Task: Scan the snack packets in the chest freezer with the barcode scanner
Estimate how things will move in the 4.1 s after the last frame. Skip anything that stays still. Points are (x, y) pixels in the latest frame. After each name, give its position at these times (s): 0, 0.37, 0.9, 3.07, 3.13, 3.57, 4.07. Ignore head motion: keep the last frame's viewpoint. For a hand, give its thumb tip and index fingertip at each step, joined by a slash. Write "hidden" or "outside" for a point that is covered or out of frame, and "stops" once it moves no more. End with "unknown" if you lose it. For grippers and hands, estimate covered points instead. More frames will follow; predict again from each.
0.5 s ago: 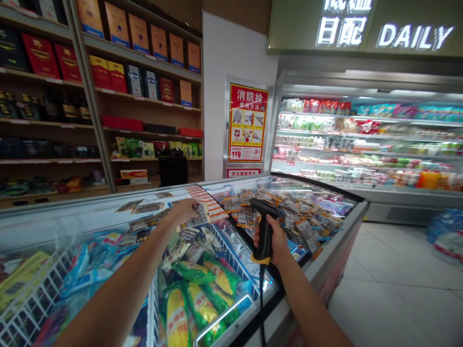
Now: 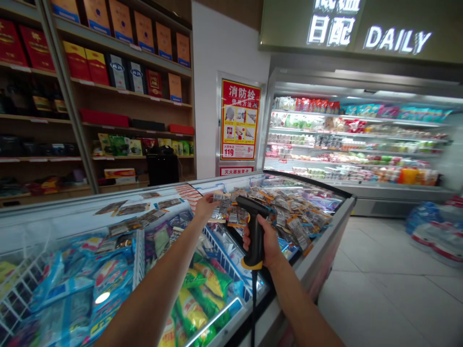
black and yellow barcode scanner: (254, 229) (260, 226) (268, 225) (255, 234) (257, 232) (272, 226) (270, 227)
clear snack packet with orange trim: (221, 206) (221, 207) (234, 205) hidden hidden hidden hidden
left hand: (220, 203)/(219, 195) (220, 202)/(220, 195) (234, 204)/(230, 196) unknown
right hand: (256, 214)/(247, 220) (264, 211)/(255, 216) (274, 211)/(267, 218) (257, 217)/(247, 224) (260, 215)/(250, 222) (279, 214)/(268, 217) (275, 214)/(267, 219)

